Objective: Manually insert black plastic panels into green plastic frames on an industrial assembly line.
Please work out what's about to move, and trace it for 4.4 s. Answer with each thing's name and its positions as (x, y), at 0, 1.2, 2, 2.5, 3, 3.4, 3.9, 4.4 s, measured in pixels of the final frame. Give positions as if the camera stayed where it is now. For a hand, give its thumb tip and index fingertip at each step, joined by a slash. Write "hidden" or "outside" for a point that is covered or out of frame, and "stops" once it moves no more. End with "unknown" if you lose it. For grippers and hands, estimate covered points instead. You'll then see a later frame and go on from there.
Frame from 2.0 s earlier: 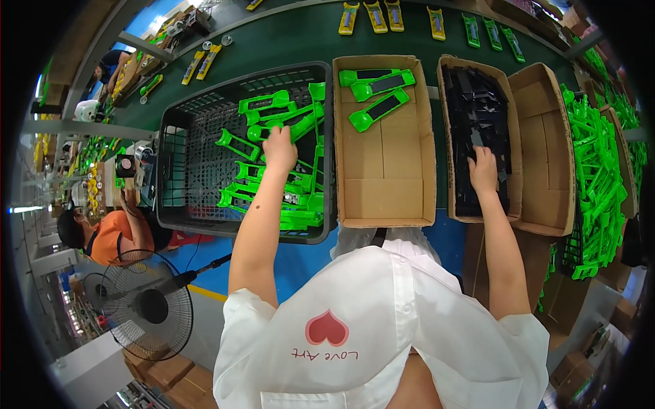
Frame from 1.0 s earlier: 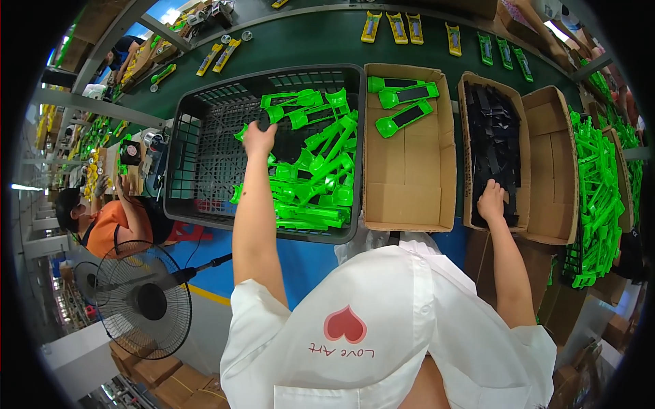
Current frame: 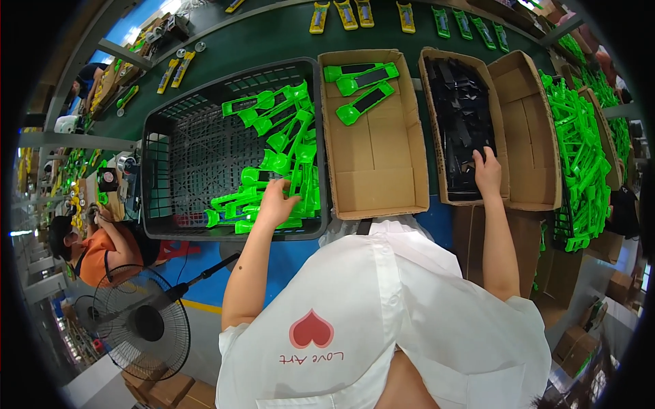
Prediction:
green plastic frame: (278, 194) (251, 144) (353, 191) (349, 187) (365, 189) (393, 185) (383, 124) (365, 129)
black plastic panel: (479, 155) (403, 177) (371, 186) (357, 184) (368, 187) (393, 185) (376, 154) (363, 132)
green frame with black panel: (365, 102) (365, 102) (365, 102) (365, 102) (365, 102) (365, 102) (376, 93) (367, 118)
green frame with black panel: (367, 78) (367, 78) (367, 78) (367, 78) (367, 78) (367, 78) (367, 78) (368, 104)
left hand: (295, 197)/(285, 183) (250, 162)/(239, 154) (335, 192)/(338, 189) (332, 190)/(337, 185) (343, 190)/(343, 185) (381, 185)/(365, 183) (370, 135)/(367, 94) (337, 121)/(348, 104)
right hand: (473, 152)/(475, 153) (404, 178)/(402, 169) (381, 182)/(387, 184) (366, 177)/(384, 174) (381, 181)/(397, 183) (395, 183)/(413, 185) (441, 181)/(443, 177) (451, 187)/(453, 187)

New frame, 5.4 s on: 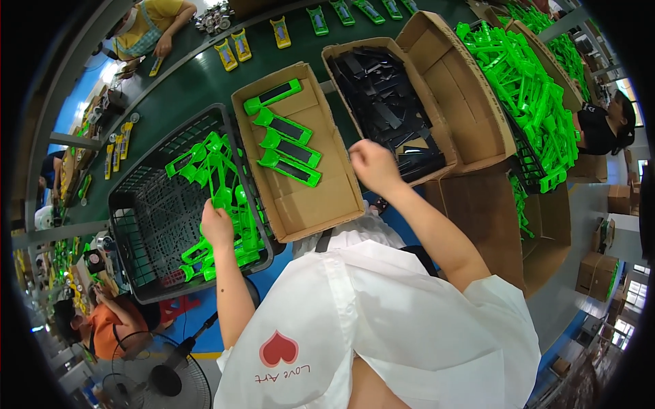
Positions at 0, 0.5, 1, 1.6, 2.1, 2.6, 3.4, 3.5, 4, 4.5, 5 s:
green plastic frame: (217, 189) (227, 188) (202, 184) (263, 164) (291, 152) (302, 208) (322, 202) (325, 204) (301, 142) stops
black plastic panel: hidden hidden (404, 141) (390, 146) (314, 177) (313, 203) (324, 200) (330, 199) (317, 170) (306, 146) (306, 146)
left hand: (217, 210)/(209, 199) (228, 211)/(226, 210) (204, 210)/(207, 207) (251, 195)/(266, 186) (283, 186)/(293, 177) (282, 213)/(286, 208) (312, 208)/(302, 206) (321, 203)/(315, 203) (300, 168)/(295, 163) (230, 205)/(227, 197) (255, 186)/(235, 183)
right hand: (353, 157)/(352, 155) (326, 152)/(324, 148) (397, 144)/(404, 143) (395, 138)/(397, 141) (330, 182)/(333, 185) (327, 197)/(337, 202) (325, 196)/(346, 187) (325, 204)/(347, 188) (392, 163)/(403, 157) (402, 149)/(410, 147) (404, 148)/(412, 149)

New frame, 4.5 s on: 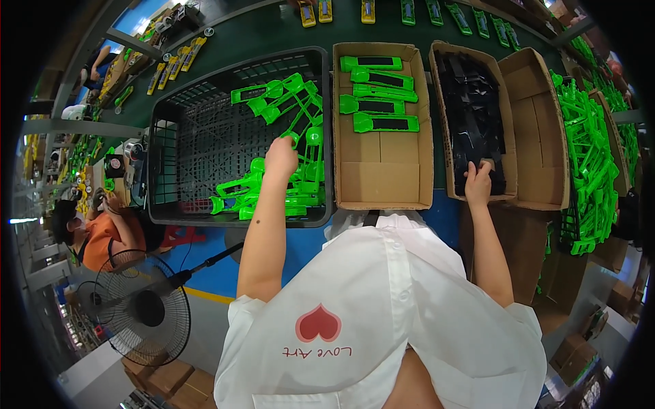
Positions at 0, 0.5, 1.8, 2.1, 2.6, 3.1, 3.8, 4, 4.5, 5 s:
green plastic frame: (297, 131) (301, 135) (377, 188) (377, 188) (386, 187) (404, 191) (397, 148) (409, 145) stops
black plastic panel: (473, 155) (474, 159) (390, 185) (392, 186) (391, 184) (403, 188) (389, 145) (400, 145) stops
green plastic frame: hidden hidden hidden hidden hidden hidden hidden hidden (279, 141) (250, 115)
black plastic panel: hidden hidden hidden hidden hidden hidden hidden (465, 143) (472, 148) (473, 155)
left hand: (289, 152)/(288, 143) (322, 142)/(302, 133) (355, 182)/(358, 180) (357, 183)/(361, 182) (361, 186)/(365, 181) (379, 189)/(369, 179) (383, 175)/(387, 158) (341, 165)/(342, 153) (274, 162)/(269, 146) (242, 146)/(236, 140)
right hand: (471, 163)/(478, 164) (473, 163)/(479, 167) (407, 184)/(409, 188) (409, 184)/(416, 186) (413, 175)/(438, 171) (410, 188)/(425, 188) (453, 157)/(465, 151) (456, 157)/(461, 155) (461, 153)/(463, 159) (456, 163)/(452, 160)

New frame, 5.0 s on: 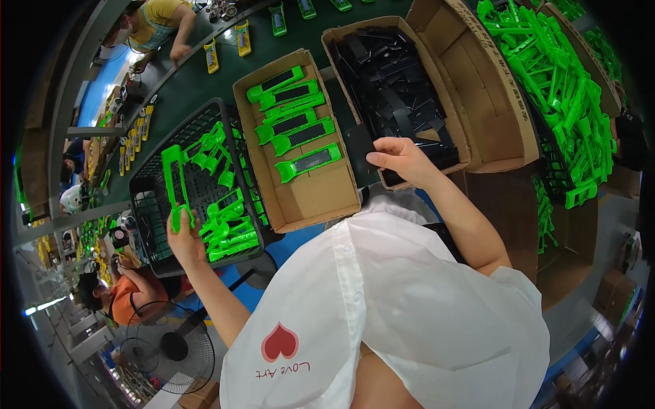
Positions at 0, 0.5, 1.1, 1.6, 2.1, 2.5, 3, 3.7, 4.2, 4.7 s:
green plastic frame: (177, 187) (315, 146) (324, 189) (326, 195) (332, 191) (288, 179) stops
black plastic panel: (360, 149) (350, 166) (334, 184) (326, 195) (331, 190) (291, 179) stops
green plastic frame: hidden hidden hidden hidden hidden hidden (227, 158) (325, 179) (300, 161) (348, 141)
black plastic panel: hidden hidden hidden hidden hidden (410, 124) (411, 134) (346, 183) (335, 173) (319, 154)
left hand: (183, 210)/(180, 206) (306, 173)/(314, 162) (322, 187)/(325, 181) (321, 196)/(320, 189) (331, 191)/(319, 189) (284, 152)/(271, 140) (239, 179)/(231, 171) (303, 194)/(307, 186) (287, 184)/(295, 177) (324, 179)/(328, 158)
right hand: (368, 156)/(366, 154) (369, 149)/(371, 153) (363, 171)/(371, 173) (359, 174)/(377, 163) (344, 197)/(356, 175) (407, 130)/(416, 126) (403, 140)/(404, 138) (363, 172)/(364, 177) (357, 170)/(356, 177) (349, 159)/(346, 170)

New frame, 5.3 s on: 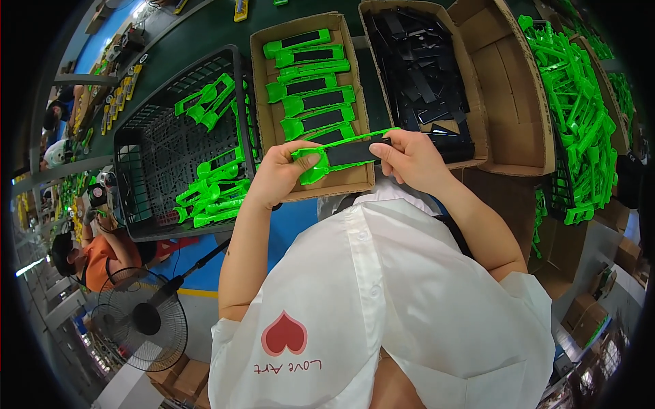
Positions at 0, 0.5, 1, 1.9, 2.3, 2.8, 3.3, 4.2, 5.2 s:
green plastic frame: (344, 154) (347, 151) (358, 155) (306, 163) stops
black plastic panel: (356, 152) (354, 148) (358, 156) (320, 155) stops
green plastic frame: hidden hidden hidden hidden (228, 159) (206, 115) (354, 105) (354, 156) (361, 159)
black plastic panel: hidden hidden hidden (439, 121) (439, 122) (391, 123) (370, 129) (366, 150) (363, 158)
left hand: (319, 157)/(323, 151) (324, 155)/(327, 148) (348, 173)/(334, 162) (248, 127)/(243, 119) (219, 174)/(212, 156) (201, 146)/(208, 142) (332, 139)/(341, 127) (330, 161)/(332, 155) (349, 165)/(343, 159)
right hand: (373, 149)/(378, 158) (371, 146)/(388, 148) (365, 155)/(385, 149) (433, 131)/(444, 129) (438, 131)/(448, 139) (406, 130)/(402, 129) (380, 131)/(376, 129) (372, 150)/(378, 154) (361, 171)/(380, 153)

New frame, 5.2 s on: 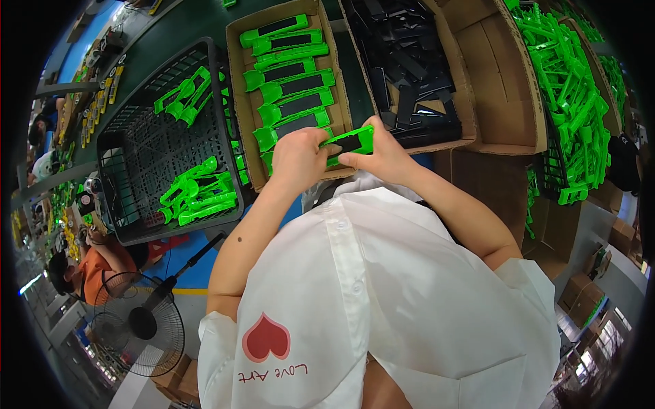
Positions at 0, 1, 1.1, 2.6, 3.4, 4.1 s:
green plastic frame: (343, 146) (305, 154) stops
black plastic panel: (345, 145) (308, 155) stops
green plastic frame: hidden (219, 166) (220, 164) (206, 141) (275, 95) (317, 111)
black plastic panel: hidden (387, 84) (386, 84) (405, 101) (383, 93) (354, 126)
left hand: (331, 153)/(324, 147) (222, 171)/(221, 164) (228, 170)/(227, 164) (205, 130)/(196, 134) (257, 127)/(279, 127) (285, 129)/(288, 114)
right hand: (343, 158)/(362, 138) (383, 100)/(396, 101) (383, 100)/(395, 100) (409, 109)/(411, 102) (396, 102)/(404, 102) (380, 124)/(391, 138)

